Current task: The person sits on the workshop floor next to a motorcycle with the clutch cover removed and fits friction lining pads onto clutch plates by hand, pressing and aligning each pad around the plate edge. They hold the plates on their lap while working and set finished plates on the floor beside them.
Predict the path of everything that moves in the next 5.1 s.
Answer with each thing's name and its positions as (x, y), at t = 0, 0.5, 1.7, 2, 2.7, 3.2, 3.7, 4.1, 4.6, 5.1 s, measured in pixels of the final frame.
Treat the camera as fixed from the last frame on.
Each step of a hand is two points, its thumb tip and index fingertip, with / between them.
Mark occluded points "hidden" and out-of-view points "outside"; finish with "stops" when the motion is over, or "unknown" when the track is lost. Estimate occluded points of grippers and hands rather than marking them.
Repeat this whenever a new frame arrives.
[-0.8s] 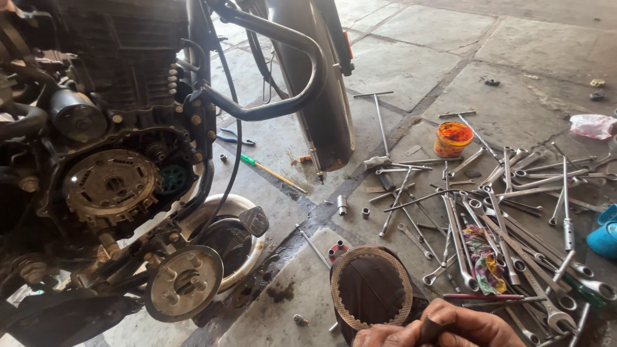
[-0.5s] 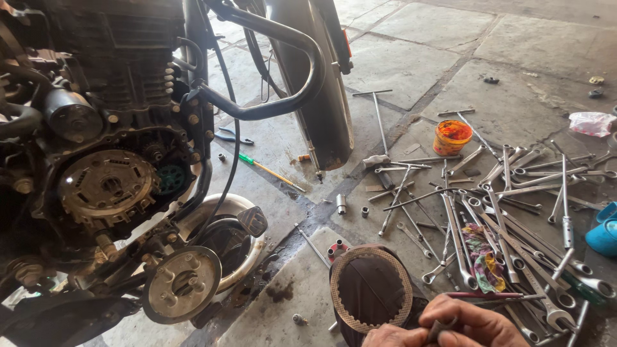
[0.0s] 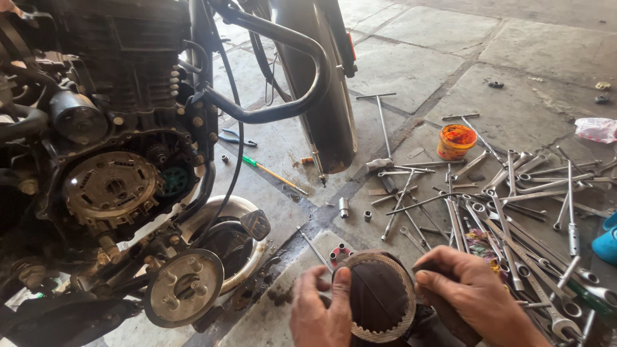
dark brown sandpaper strip: (447, 310) (415, 291) (406, 288) (418, 296) (422, 290) (410, 283) (405, 275) (401, 270) (408, 279) (401, 276)
left hand: (348, 267)/(322, 268) (355, 260)/(350, 256) (355, 265)/(357, 258) (358, 268)/(360, 262) (353, 271)/(351, 260) (358, 267)/(357, 257) (359, 266)/(359, 260) (357, 266)/(358, 258) (358, 266)/(359, 259) (341, 276)/(336, 269)
right hand: (423, 275)/(422, 274) (400, 272)/(404, 273) (391, 266)/(394, 266) (402, 273)/(403, 274) (421, 284)/(415, 276) (402, 279)/(403, 278) (398, 276)/(407, 276) (397, 274)/(404, 278) (403, 277)/(412, 278) (391, 264)/(394, 267)

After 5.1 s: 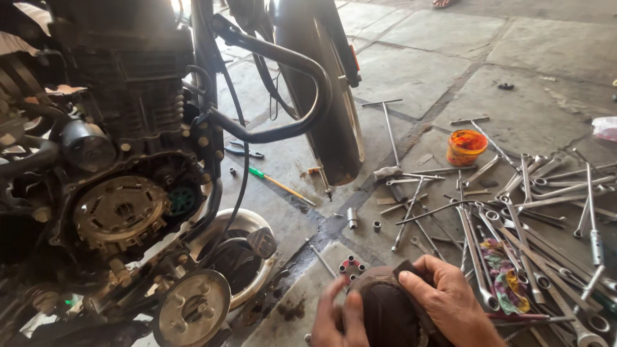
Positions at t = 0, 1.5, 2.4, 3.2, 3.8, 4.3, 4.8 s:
dark brown sandpaper strip: (415, 289) (439, 321) (440, 314) (434, 312) (402, 275) (443, 317) (428, 301)
left hand: (353, 290)/(347, 282) (362, 297)/(364, 284) stops
right hand: (403, 277)/(407, 280) (442, 315)/(443, 309) (419, 297)/(429, 301) (416, 295)/(425, 297) (400, 283)/(412, 283) (421, 304)/(432, 297) (416, 296)/(429, 301)

